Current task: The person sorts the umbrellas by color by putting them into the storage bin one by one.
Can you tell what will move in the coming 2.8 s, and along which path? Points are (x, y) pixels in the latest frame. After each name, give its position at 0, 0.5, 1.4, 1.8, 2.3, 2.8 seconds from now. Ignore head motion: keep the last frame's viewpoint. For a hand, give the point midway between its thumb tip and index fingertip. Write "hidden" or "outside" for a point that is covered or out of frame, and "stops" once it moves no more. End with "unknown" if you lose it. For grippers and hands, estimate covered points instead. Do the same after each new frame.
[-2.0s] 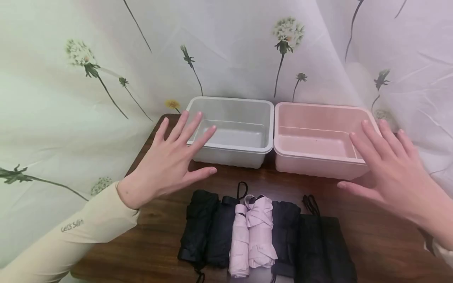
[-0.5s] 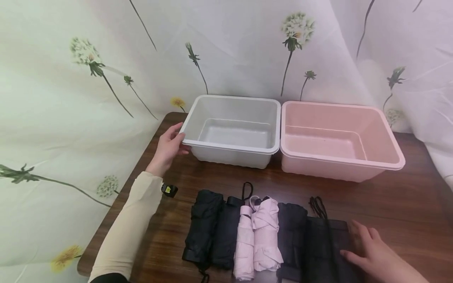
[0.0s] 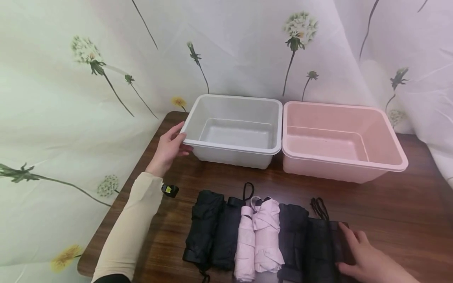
slim black folded umbrella: (343, 251) (344, 245) (354, 231) (354, 228) (354, 225) (360, 219)
right hand: (328, 243) (328, 232) (340, 231) (345, 225) (343, 223) (346, 211)

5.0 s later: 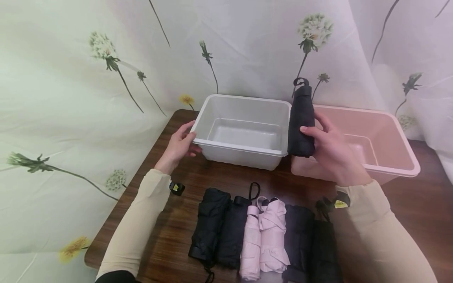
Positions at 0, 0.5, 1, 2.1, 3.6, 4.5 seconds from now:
slim black folded umbrella: (302, 123) (289, 123) (286, 120) (260, 139) stops
black folded umbrella: (325, 252) (325, 252) (325, 252) (325, 252) (326, 253) (333, 243)
right hand: (294, 119) (281, 118) (278, 116) (326, 136) (307, 227) (317, 214)

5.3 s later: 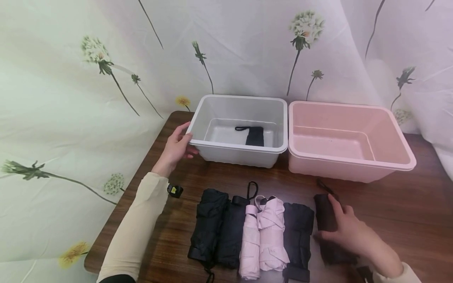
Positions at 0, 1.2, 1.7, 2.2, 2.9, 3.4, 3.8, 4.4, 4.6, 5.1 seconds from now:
black folded umbrella: (331, 230) (338, 219) (350, 199) (365, 178) (361, 146) (330, 131) (307, 125) (269, 115) (266, 115) (255, 117)
right hand: (314, 213) (322, 204) (342, 187) (358, 172) (354, 140) (325, 125) (303, 119) (268, 111) (264, 110) (254, 112)

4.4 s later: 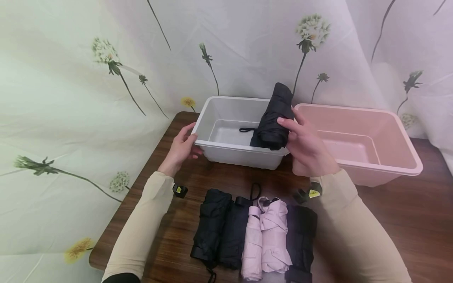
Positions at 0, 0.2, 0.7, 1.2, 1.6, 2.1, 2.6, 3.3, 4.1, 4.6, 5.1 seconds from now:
black folded umbrella: (275, 117) (272, 116) (260, 118) (250, 121) (233, 134) stops
thick black folded umbrella: (301, 242) (301, 242) (301, 242) (301, 242) (301, 242) (301, 242) (301, 242) (301, 242) (301, 242) (311, 232) (310, 231)
right hand: (273, 112) (269, 111) (259, 113) (254, 116) (265, 115) (290, 119) (309, 147) (296, 201) (286, 212) (303, 206) (302, 211)

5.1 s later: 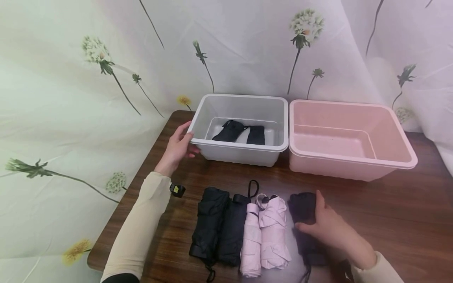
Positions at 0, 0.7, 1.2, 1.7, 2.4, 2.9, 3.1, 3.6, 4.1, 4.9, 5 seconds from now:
thick black folded umbrella: (306, 227) (305, 225) (304, 220) (308, 209) (317, 183) (326, 158) (333, 146) (334, 130) (329, 114) (294, 109) (289, 109)
right hand: (299, 207) (297, 208) (295, 202) (298, 192) (307, 169) (316, 151) (322, 140) (325, 121) (327, 104) (289, 100) (284, 100)

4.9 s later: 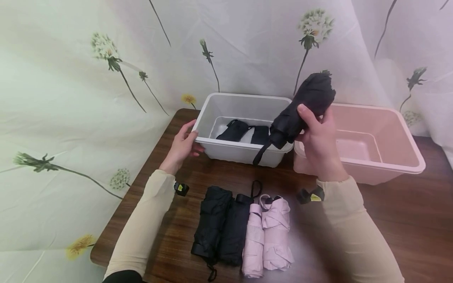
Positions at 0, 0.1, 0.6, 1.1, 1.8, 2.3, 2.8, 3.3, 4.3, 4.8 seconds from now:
thick black folded umbrella: (304, 109) (298, 109) (280, 114) (276, 114) (248, 129) stops
right hand: (297, 100) (292, 100) (275, 101) (270, 104) (263, 111) (269, 119) (283, 125) (295, 145) (268, 202) (262, 211)

